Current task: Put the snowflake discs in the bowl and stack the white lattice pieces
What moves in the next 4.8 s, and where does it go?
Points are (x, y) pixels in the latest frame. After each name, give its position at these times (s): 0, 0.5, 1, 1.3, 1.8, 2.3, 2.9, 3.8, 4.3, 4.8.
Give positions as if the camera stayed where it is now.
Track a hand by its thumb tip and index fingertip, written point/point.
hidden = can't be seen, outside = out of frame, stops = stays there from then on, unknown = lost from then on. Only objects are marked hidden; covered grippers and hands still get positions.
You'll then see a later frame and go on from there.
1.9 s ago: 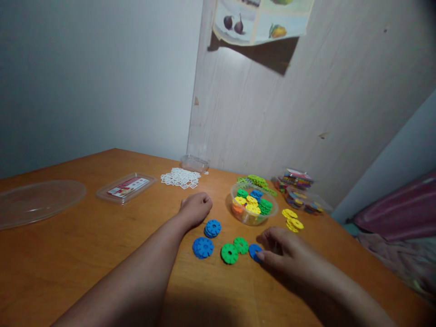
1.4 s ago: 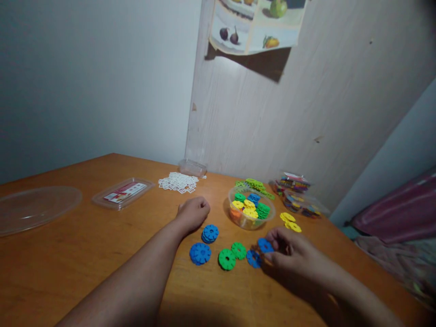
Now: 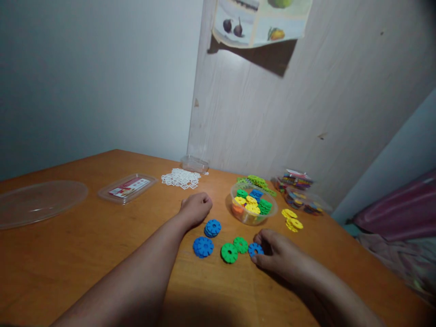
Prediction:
blue snowflake disc: (255, 251) (271, 207) (257, 192) stops
green snowflake disc: (240, 245) (240, 245) (240, 245) (240, 245) (240, 245) (242, 246) (257, 196) (264, 206) stops
green snowflake disc: hidden hidden hidden hidden hidden hidden (242, 249) (241, 247) (246, 250) (243, 193)
right hand: (256, 256)/(259, 252) (275, 207)/(275, 210) (263, 189)/(263, 191) (272, 190)/(272, 194) (259, 242)/(260, 249) (246, 254)/(245, 247) (258, 202)/(260, 197) (249, 250)/(252, 250) (250, 245)/(258, 249) (251, 191)/(250, 193)

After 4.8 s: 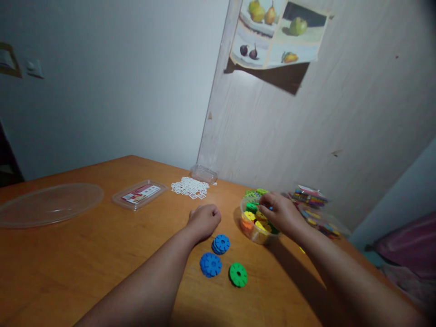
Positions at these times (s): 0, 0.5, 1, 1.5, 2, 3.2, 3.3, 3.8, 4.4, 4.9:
green snowflake disc: (238, 274) (238, 274) (238, 274) (238, 274) (238, 274) (256, 266) (274, 236) (278, 220) (279, 224) (279, 224)
right hand: (262, 206)/(261, 208) (266, 214)/(265, 215) (253, 203)/(256, 204) (253, 204)/(256, 204) (248, 259)/(253, 261) (262, 276)/(256, 264) (278, 245)/(274, 235) (284, 220)/(283, 218) (281, 215)/(273, 214) (281, 220)/(273, 219)

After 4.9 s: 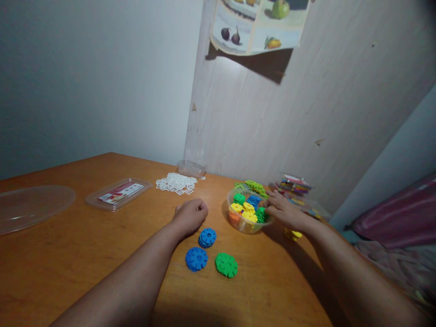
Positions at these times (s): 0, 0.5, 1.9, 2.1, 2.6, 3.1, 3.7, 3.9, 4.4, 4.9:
green snowflake disc: (227, 264) (227, 264) (227, 264) (227, 264) (229, 264) (240, 260) (239, 197) stops
green snowflake disc: hidden hidden hidden hidden hidden (225, 263) (225, 263) (225, 263) (225, 263) (244, 219)
right hand: (267, 210)/(259, 209) (265, 210)/(257, 211) (280, 210)/(275, 211) (257, 251)/(257, 254) (237, 280)/(233, 269) (246, 271)/(241, 259) (243, 198)/(244, 193) (245, 196)/(246, 192) (227, 277)/(227, 270) (242, 227)/(242, 216)

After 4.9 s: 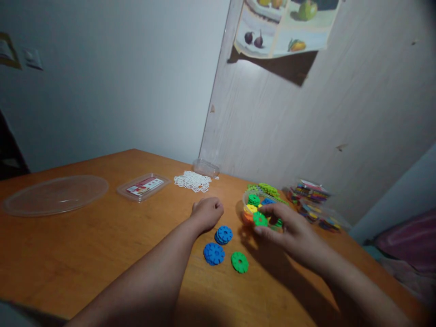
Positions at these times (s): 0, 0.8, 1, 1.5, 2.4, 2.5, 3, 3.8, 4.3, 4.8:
green snowflake disc: (260, 220) (253, 198) (253, 198) (253, 198) hidden hidden hidden hidden hidden hidden
green snowflake disc: (240, 262) (240, 262) (240, 262) (244, 264) (254, 198) (254, 198) (254, 198) hidden hidden hidden
green snowflake disc: hidden hidden hidden hidden (240, 265) (240, 265) (239, 262) (256, 195) stops
right hand: (260, 227)/(259, 217) (266, 206)/(268, 211) (245, 260)/(247, 257) (249, 278)/(244, 265) (265, 194)/(267, 196) (266, 205)/(268, 210) (244, 273)/(244, 264) (256, 197)/(260, 195) (260, 200)/(254, 201) (258, 200)/(253, 204)

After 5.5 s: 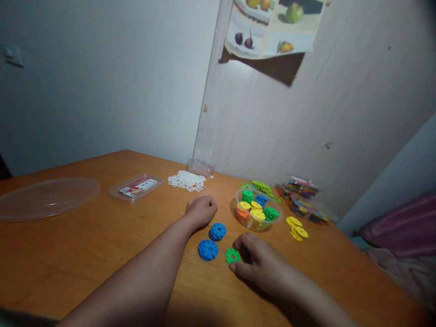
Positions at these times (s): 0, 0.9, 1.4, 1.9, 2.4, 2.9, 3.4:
green snowflake disc: (233, 257) (245, 254) (256, 249) (252, 243) (243, 210) (262, 201) (271, 208)
left hand: (214, 209)/(215, 212) (215, 203)/(218, 202) (262, 259)/(261, 245) (259, 254)/(264, 245) (253, 220)/(252, 207) (272, 208)/(266, 201) (281, 212)/(275, 208)
right hand: (236, 267)/(238, 257) (253, 250)/(255, 251) (264, 245)/(266, 244) (269, 231)/(272, 238) (293, 210)/(287, 219) (279, 216)/(270, 214) (278, 216)/(269, 215)

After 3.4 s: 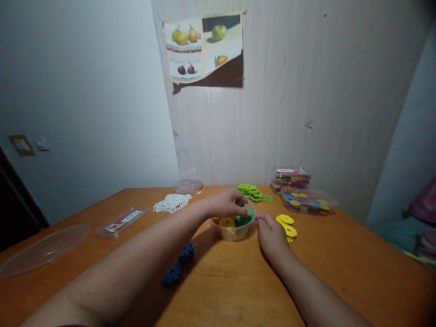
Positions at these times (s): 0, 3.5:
yellow snowflake disc: (285, 220) (243, 208)
left hand: (250, 216)/(250, 212) (184, 218)/(185, 222)
right hand: (259, 220)/(253, 221) (237, 212)/(242, 206)

